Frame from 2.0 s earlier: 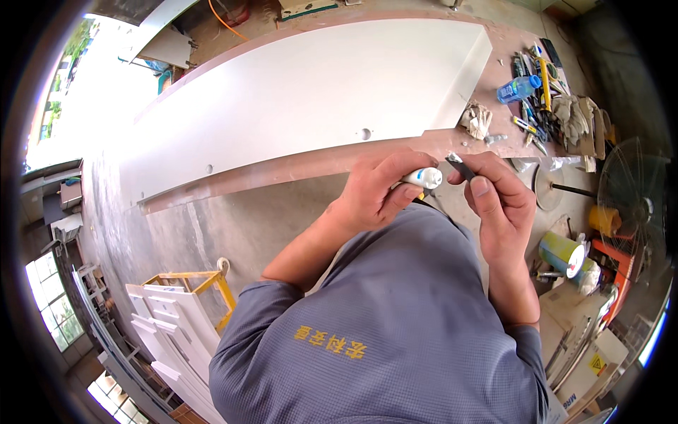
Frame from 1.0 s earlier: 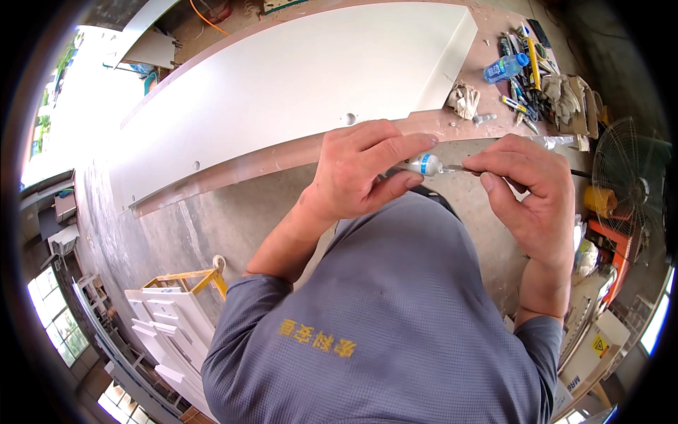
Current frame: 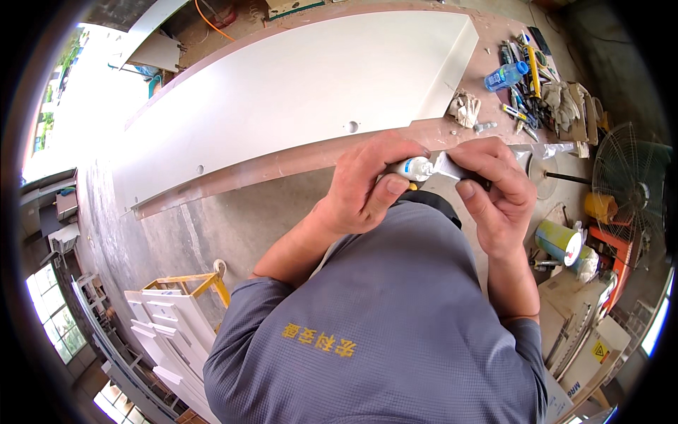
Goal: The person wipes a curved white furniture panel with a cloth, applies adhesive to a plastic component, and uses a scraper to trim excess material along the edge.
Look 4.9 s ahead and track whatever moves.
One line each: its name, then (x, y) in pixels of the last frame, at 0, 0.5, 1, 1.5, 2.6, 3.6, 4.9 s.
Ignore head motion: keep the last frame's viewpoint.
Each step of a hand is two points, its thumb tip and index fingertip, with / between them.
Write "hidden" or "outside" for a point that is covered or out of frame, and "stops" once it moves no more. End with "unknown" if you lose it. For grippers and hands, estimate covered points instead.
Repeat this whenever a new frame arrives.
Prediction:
small white adhesive tube with blue band: (410, 169) (411, 154) (411, 155) (412, 153) (391, 132) (293, 100) (292, 101)
flat metal scraper blade: (453, 169) (455, 155) (450, 155) (459, 164) (462, 159) (412, 131) (411, 130)
left hand: (409, 181)/(418, 149) (428, 173)/(415, 136) (428, 176)/(412, 134) (420, 162)/(409, 130) (401, 143)/(393, 118) (302, 95)/(294, 103) (301, 96)/(293, 102)
right hand: (460, 182)/(452, 154) (471, 164)/(442, 146) (454, 177)/(445, 142) (472, 182)/(470, 157) (475, 166)/(461, 155) (423, 135)/(416, 129) (424, 133)/(416, 126)

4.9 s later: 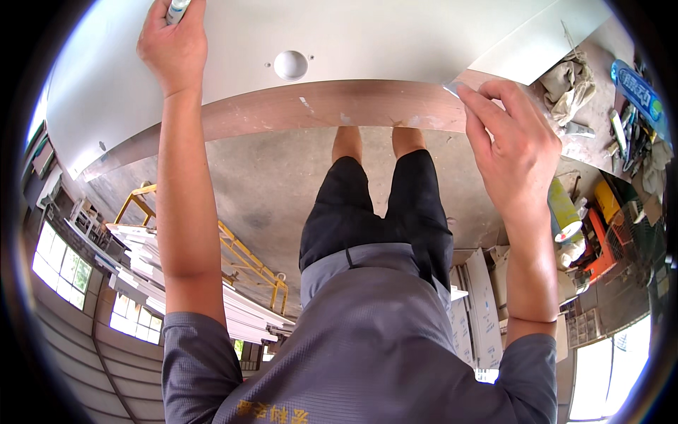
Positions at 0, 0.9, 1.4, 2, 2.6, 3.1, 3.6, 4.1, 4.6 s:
small white adhesive tube with blue band: (178, 10) (176, 8) (175, 8) (177, 9) (387, 122) (379, 100) (424, 87) outside hidden
flat metal scraper blade: (453, 91) (462, 87) (460, 83) (468, 112) (444, 189) (453, 186) (458, 188) (488, 191) hidden
left hand: outside/(183, 9) outside/(184, 12) outside/(184, 14) outside/(190, 12) (398, 107)/(380, 99) (395, 97)/(376, 87) (436, 86)/(425, 71) (517, 4)/outside unknown
right hand: (480, 109)/(469, 90) (480, 111)/(469, 92) (480, 105)/(470, 90) (489, 128)/(481, 115) (456, 199)/(456, 190) (464, 198)/(463, 189) (469, 200)/(469, 189) (492, 208)/(492, 196) unknown

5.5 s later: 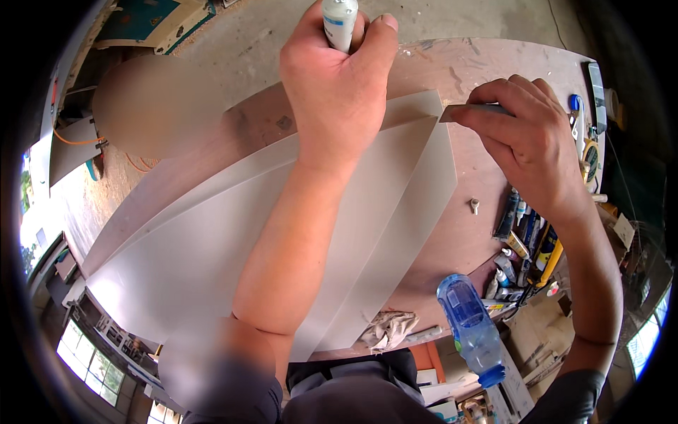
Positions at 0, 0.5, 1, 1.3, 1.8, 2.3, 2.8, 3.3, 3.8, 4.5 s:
small white adhesive tube with blue band: (339, 23) (349, 26) (421, 85) (361, 16) (132, 236) (141, 229) (139, 232) (135, 228) (99, 195) (104, 199)
flat metal scraper blade: (466, 111) (464, 112) (546, 172) (625, 285) (237, 242) (347, 136) (342, 144) (272, 224) (268, 199) (278, 156)
left hand: (391, 23)/(349, 51) (397, 29)/(361, 52) (431, 120)/(394, 104) (398, 8)/(368, 44) (132, 217)/(133, 220) (140, 219)/(137, 223) (139, 220)/(137, 223) (134, 216)/(135, 218) (98, 181)/(108, 179) (102, 178)/(112, 178)
right hand: (487, 127)/(465, 114) (483, 126)/(462, 113) (563, 188)/(553, 161) (614, 307)/(618, 289) (248, 254)/(247, 248) (313, 163)/(315, 157) (347, 144)/(349, 143) (280, 225)/(271, 214) (263, 202)/(260, 185) (271, 158)/(282, 147)

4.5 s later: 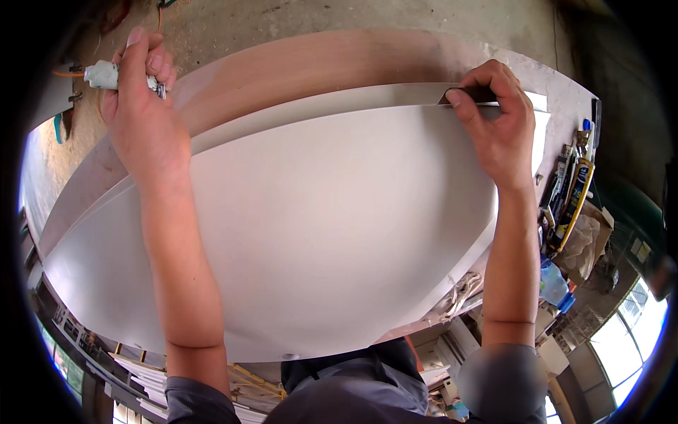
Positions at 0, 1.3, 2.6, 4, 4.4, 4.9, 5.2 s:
small white adhesive tube with blue band: (119, 78) (124, 76) (128, 77) (131, 75) stops
flat metal scraper blade: (460, 96) (480, 96) (490, 191) (407, 186) (486, 134) (389, 201) (396, 183)
left hand: (137, 37)/(153, 44) (140, 36)/(161, 46) (142, 37)/(162, 51) (148, 32)/(167, 47) (149, 32)/(170, 46) (151, 31)/(171, 44) (154, 30)/(173, 44)
right hand: (449, 96)/(469, 91) (474, 98)/(488, 90) (473, 176)/(502, 111) (443, 171)/(427, 103) (479, 145)/(473, 101) (412, 187)/(396, 104) (426, 175)/(406, 98)

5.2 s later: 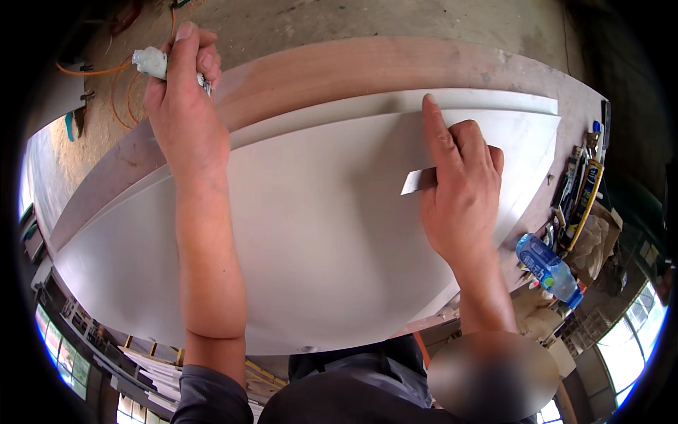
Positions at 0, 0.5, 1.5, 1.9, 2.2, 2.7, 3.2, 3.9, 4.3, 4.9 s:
flat metal scraper blade: (420, 181) (440, 178) (521, 104) (488, 107) (487, 104) (486, 106) (470, 169) (463, 166) (452, 166) (481, 108)
right hand: (446, 174)/(430, 103) (461, 169)/(440, 103) (523, 112)/(523, 85) (494, 105)/(504, 98) (492, 104)/(502, 97) (495, 101)/(502, 94) (470, 163)/(484, 168) (467, 160)/(477, 164) (453, 161)/(471, 163) (476, 108)/(492, 98)

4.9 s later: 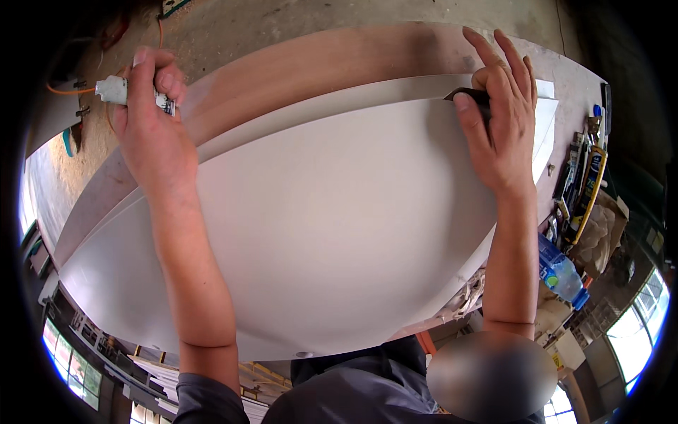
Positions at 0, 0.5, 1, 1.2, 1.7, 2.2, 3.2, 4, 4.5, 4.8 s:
flat metal scraper blade: (466, 96) (462, 97) (460, 95) (458, 99) (455, 93) (478, 108) (481, 152) (355, 168) (491, 98) (483, 101)
right hand: (460, 96)/(477, 85) (463, 91)/(479, 87) (460, 90)/(475, 84) (465, 87)/(479, 88) (460, 85)/(479, 86) (482, 132)/(492, 124) (489, 162)/(494, 156) (371, 174)/(383, 165) (508, 117)/(508, 109) (497, 103)/(501, 98)

